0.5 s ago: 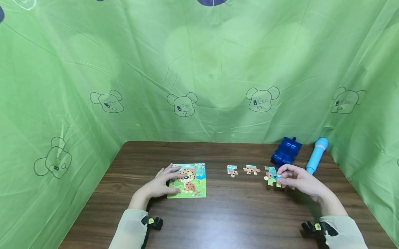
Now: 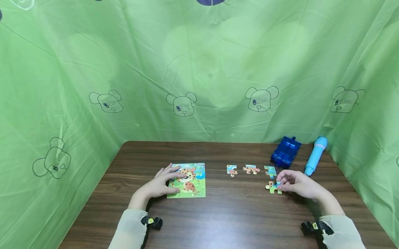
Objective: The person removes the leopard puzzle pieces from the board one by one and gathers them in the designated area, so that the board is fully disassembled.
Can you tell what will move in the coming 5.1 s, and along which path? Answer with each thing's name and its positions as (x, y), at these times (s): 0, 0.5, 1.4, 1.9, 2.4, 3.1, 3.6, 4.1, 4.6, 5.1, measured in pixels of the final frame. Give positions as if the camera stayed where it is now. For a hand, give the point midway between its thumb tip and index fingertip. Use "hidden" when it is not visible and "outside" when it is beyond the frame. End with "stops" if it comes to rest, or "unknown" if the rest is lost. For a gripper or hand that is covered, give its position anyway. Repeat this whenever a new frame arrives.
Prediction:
right hand: (279, 186) (276, 187) (277, 187) (273, 181) (225, 178) (187, 177) stops

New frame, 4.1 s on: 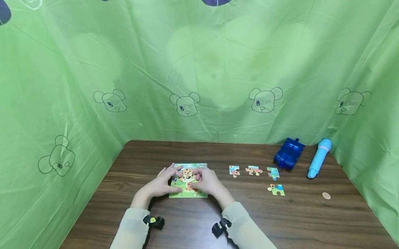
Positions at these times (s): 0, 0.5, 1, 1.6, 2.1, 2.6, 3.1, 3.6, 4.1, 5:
puzzle center piece with leopard face: (188, 179) (188, 179) (189, 178) (189, 177) (192, 174) (201, 175) (223, 177) (242, 173) (254, 183) (256, 186)
right hand: (190, 182) (191, 182) (191, 179) (191, 177) (194, 172) (203, 174) (225, 176) (246, 173) (257, 182) (259, 185)

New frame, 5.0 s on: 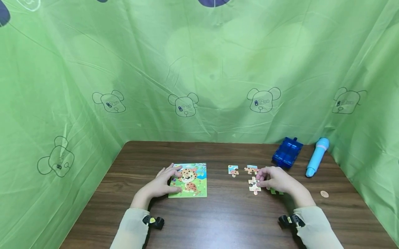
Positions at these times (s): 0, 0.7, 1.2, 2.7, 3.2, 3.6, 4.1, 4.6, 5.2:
left hand: (179, 187) (179, 186) (180, 185) (179, 179) unknown
right hand: (257, 184) (258, 184) (253, 182) (179, 178) (179, 182) (179, 182) (181, 181) stops

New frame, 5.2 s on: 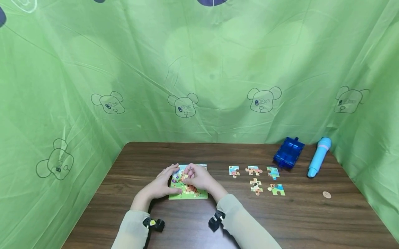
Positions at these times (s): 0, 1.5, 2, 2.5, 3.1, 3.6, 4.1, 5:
green puzzle edge piece with purple spot: (178, 178) (211, 176) (227, 171) (236, 181) (237, 184) stops
right hand: (183, 180) (212, 176) (229, 171) (238, 180) (240, 184) (239, 185) (239, 186) (232, 179)

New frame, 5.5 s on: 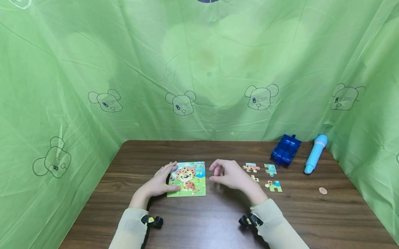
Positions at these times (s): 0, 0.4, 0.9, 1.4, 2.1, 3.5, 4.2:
right hand: (210, 177) (200, 181) (191, 188) (194, 190) (195, 189) (195, 188) (196, 182)

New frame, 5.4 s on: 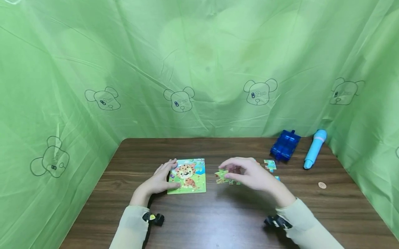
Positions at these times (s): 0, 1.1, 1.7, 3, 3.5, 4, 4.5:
green puzzle corner piece with leopard tail: (223, 176) (279, 194) (282, 198) stops
right hand: (222, 174) (281, 191) (281, 194) (273, 189) (228, 172) (196, 170) (187, 178)

